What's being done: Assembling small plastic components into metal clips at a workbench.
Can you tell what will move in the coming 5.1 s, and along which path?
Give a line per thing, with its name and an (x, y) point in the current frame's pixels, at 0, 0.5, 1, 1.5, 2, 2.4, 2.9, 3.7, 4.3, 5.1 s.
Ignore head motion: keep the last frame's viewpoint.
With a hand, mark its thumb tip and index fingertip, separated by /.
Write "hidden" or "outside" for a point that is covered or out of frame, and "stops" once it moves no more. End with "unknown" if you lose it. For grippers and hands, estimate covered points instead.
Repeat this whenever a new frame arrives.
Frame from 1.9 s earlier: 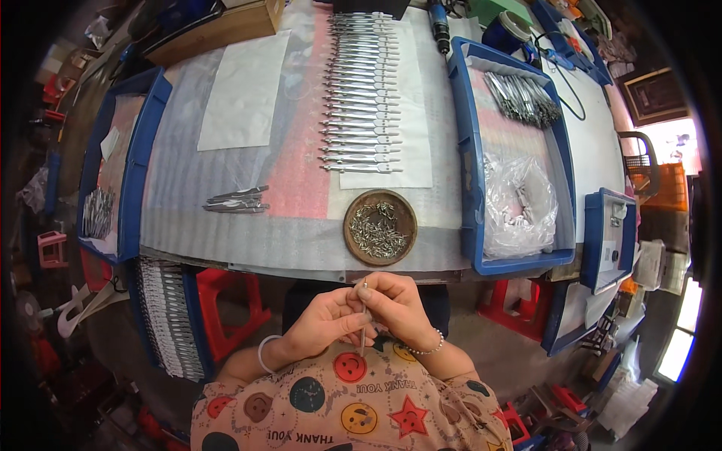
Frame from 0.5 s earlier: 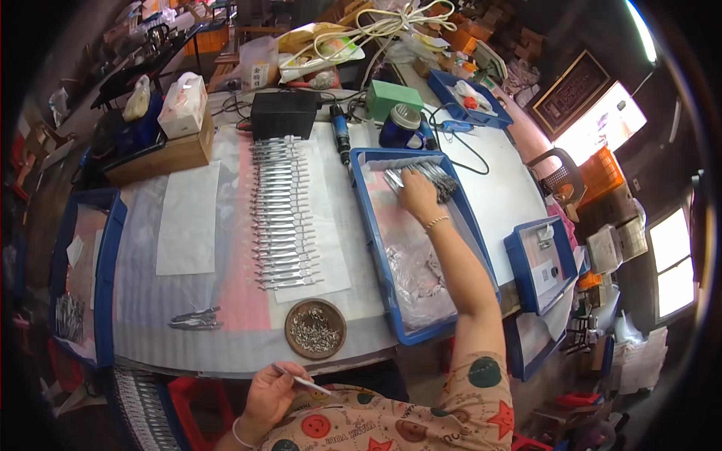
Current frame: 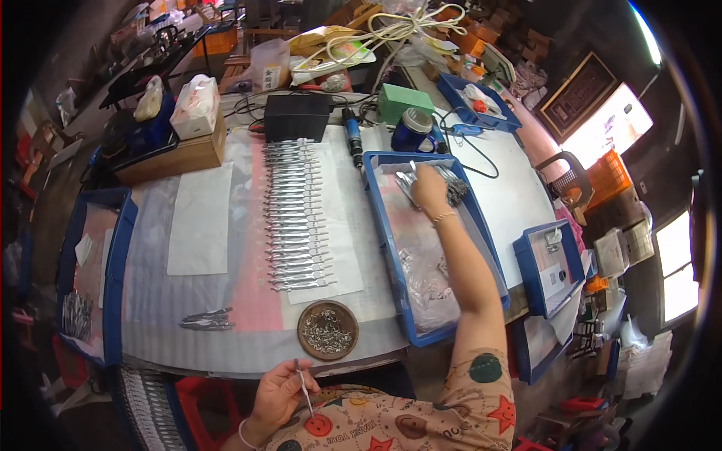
silver metal clip arm: (305, 389) (330, 380) (327, 386) (331, 387) (329, 400) (332, 395) (333, 390) (332, 387) (347, 394) (346, 398)
second silver metal clip arm: (414, 168) (358, 372) (331, 382) (336, 382) (332, 399) (336, 393) (336, 389) (335, 387) (350, 395) (349, 398)
left hand: (295, 376)/(306, 364) (328, 379)/(334, 370) (325, 391)/(325, 386) (332, 394)/(328, 392) (333, 384)/(331, 384) (332, 371)/(332, 375) (335, 366)/(333, 371) (336, 365)/(337, 369) (346, 377)/(360, 392) unknown
right hand: (419, 179)/(419, 175) (357, 371)/(354, 358) (333, 386)/(330, 381) (333, 386)/(333, 382) (331, 368)/(337, 372) (333, 357)/(340, 362) (335, 353)/(341, 357) (337, 349)/(342, 357) (404, 340)/(401, 333) (437, 288)/(437, 283)

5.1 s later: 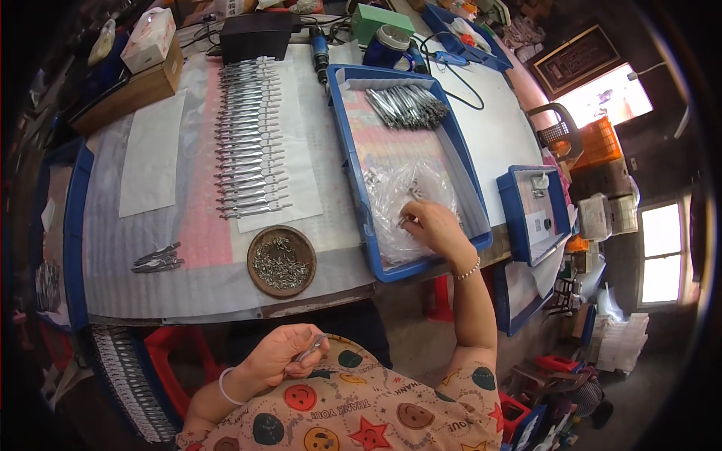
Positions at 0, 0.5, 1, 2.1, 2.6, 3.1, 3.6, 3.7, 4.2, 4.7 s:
silver metal clip arm: (300, 348) (299, 350) (288, 346) (296, 347) (289, 349) (291, 345) (287, 343) (288, 343) (274, 341) (275, 339)
second silver metal clip arm: (303, 349) (303, 351) (291, 346) (298, 347) (291, 350) (293, 345) (289, 344) (290, 343) (276, 341) (277, 339)
white plastic cap with stem: hidden (411, 238) (313, 321) (308, 334) (290, 335) (289, 326) (287, 326) (295, 320) (279, 320) (280, 316)
right hand: (410, 221)/(411, 216) (412, 247)/(403, 230) (322, 326)/(316, 312) (310, 330)/(296, 314) (283, 272)/(278, 284) (274, 260)/(271, 273) (273, 260)/(267, 270) (274, 261)/(268, 264) (293, 270)/(288, 261) (295, 274)/(293, 269)

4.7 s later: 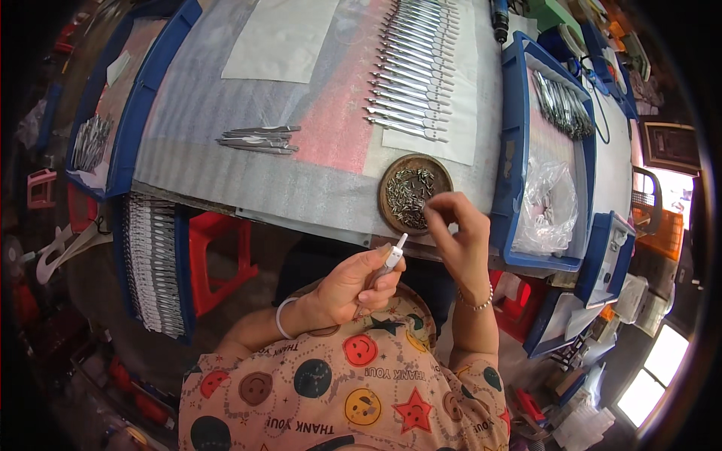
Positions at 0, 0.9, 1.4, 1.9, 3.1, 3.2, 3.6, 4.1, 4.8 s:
silver metal clip arm: (379, 276) (385, 280) (384, 279) (384, 279) (379, 277) (381, 279) (383, 283) (388, 302) (383, 303)
second silver metal clip arm: (381, 277) (387, 281) (386, 280) (386, 280) (381, 278) (384, 280) (385, 284) (390, 303) (385, 304)
white plastic cap with stem: (396, 254) (402, 262) (399, 271) (396, 259) (393, 255) (395, 256) (399, 259) (417, 278) (405, 284)
small metal fastener: hidden hidden hidden hidden (417, 250) (410, 263) hidden hidden hidden
left hand: (382, 247)/(400, 267) (390, 266)/(398, 273) (387, 268)/(409, 266) (381, 254)/(399, 269) (380, 250)/(401, 267) (382, 250)/(403, 267) (386, 255)/(399, 266) (408, 276)/(419, 279) (397, 272)/(405, 292)
right hand: (432, 215)/(434, 209) (404, 274)/(409, 260) (393, 274)/(388, 268) (412, 230)/(411, 216) (430, 253)/(433, 246) (421, 269)/(427, 263) (402, 277)/(409, 269) (410, 297)/(412, 275) (463, 215)/(448, 240)

